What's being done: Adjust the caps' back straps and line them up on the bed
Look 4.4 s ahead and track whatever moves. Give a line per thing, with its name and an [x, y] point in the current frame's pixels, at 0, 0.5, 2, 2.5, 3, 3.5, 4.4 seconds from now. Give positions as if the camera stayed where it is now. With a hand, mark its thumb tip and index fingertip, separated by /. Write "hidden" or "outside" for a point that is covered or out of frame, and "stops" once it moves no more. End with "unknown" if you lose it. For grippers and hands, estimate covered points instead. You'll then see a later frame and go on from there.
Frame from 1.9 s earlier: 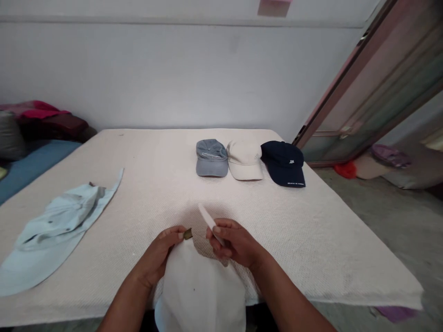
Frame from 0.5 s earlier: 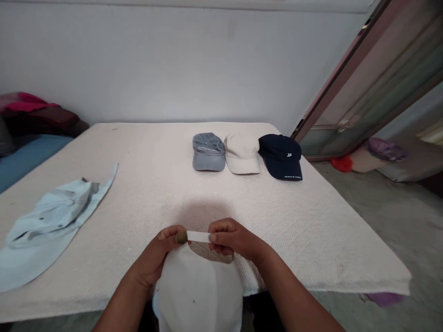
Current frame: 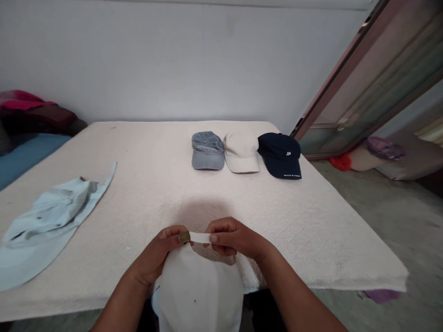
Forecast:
white cap with CK logo: [200, 288] [202, 291] [203, 296] [203, 297] [204, 298] [205, 299] [206, 300]
left hand: [189, 237]/[186, 239] [193, 240]/[190, 245] [199, 249]/[197, 247] [201, 252]/[204, 248] [200, 252]/[198, 245] [199, 250]/[197, 247] [201, 253]/[199, 242]
right hand: [211, 240]/[210, 246] [210, 240]/[213, 247] [206, 243]/[207, 249] [207, 246]/[196, 237] [208, 243]/[211, 248] [206, 246]/[206, 248] [204, 249]/[196, 238]

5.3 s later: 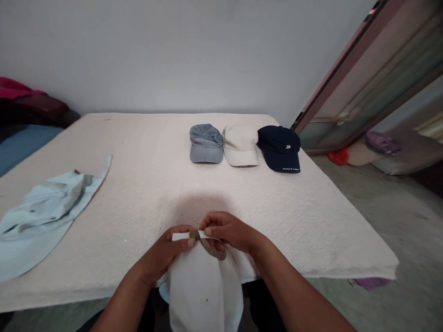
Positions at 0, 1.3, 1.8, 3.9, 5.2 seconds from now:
white cap with CK logo: [203, 288] [203, 267] [228, 256] [319, 209] [319, 209]
left hand: [196, 240]/[195, 231] [188, 219]/[192, 226] [208, 226]/[219, 219] [242, 213]/[246, 211] [14, 276]/[0, 279]
right hand: [204, 234]/[202, 233] [212, 229]/[214, 233] [250, 194]/[250, 201] unknown

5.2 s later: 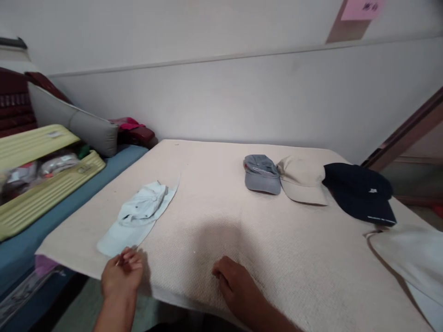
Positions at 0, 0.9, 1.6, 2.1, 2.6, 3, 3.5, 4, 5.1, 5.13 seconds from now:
light blue polo cap: [138, 215] [150, 209] [254, 246] [271, 277] [295, 321] [304, 318] outside outside outside outside
left hand: [128, 253]/[121, 252] [145, 239]/[134, 250] [271, 308]/[259, 314] [238, 258]/[249, 259] outside/[298, 318] [272, 261]/[281, 269] [256, 294]/[263, 276] [251, 277]/[253, 271] [274, 282]/[274, 277] [274, 282]/[274, 277]
right hand: [223, 278]/[216, 278] [218, 280]/[215, 284] [295, 217]/[273, 215] [334, 269]/[301, 248] [358, 300]/[320, 282] [402, 303]/[365, 282] outside [316, 297]/[296, 298] [308, 288]/[302, 300] [308, 289]/[301, 299]

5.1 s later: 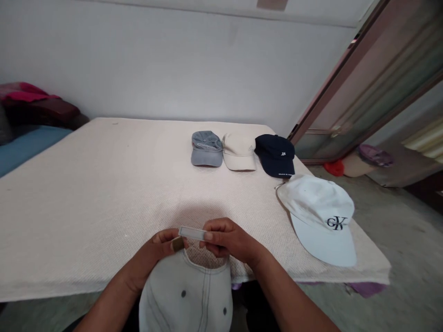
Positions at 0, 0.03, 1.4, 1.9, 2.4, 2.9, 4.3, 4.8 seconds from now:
left hand: [186, 240]/[189, 236] [185, 240]/[189, 236] [183, 238]/[183, 237] [186, 240]/[185, 239] [188, 242]/[186, 242] [191, 245]/[188, 247] [182, 239]/[182, 239] [195, 251]/[192, 250]
right hand: [206, 236]/[203, 247] [206, 237]/[203, 247] [199, 239]/[200, 249] [201, 238]/[200, 246] [200, 243]/[204, 249] [201, 248]/[202, 255] [205, 243]/[204, 247] [199, 247]/[205, 251]

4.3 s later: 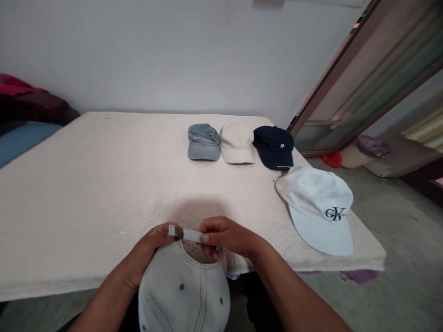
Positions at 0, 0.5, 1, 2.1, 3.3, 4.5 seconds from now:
light blue polo cap: [183, 288] [190, 292] [192, 294] [208, 239] [234, 202] [234, 201]
left hand: [178, 235]/[178, 234] [191, 246]/[188, 245] [192, 245]/[190, 250] [179, 199]/[194, 203] [208, 187]/[208, 180] [195, 204]/[197, 201]
right hand: [201, 238]/[200, 241] [195, 242]/[201, 246] [191, 250]/[201, 248] [235, 198]/[232, 198] [255, 190]/[255, 178] [262, 188]/[262, 180]

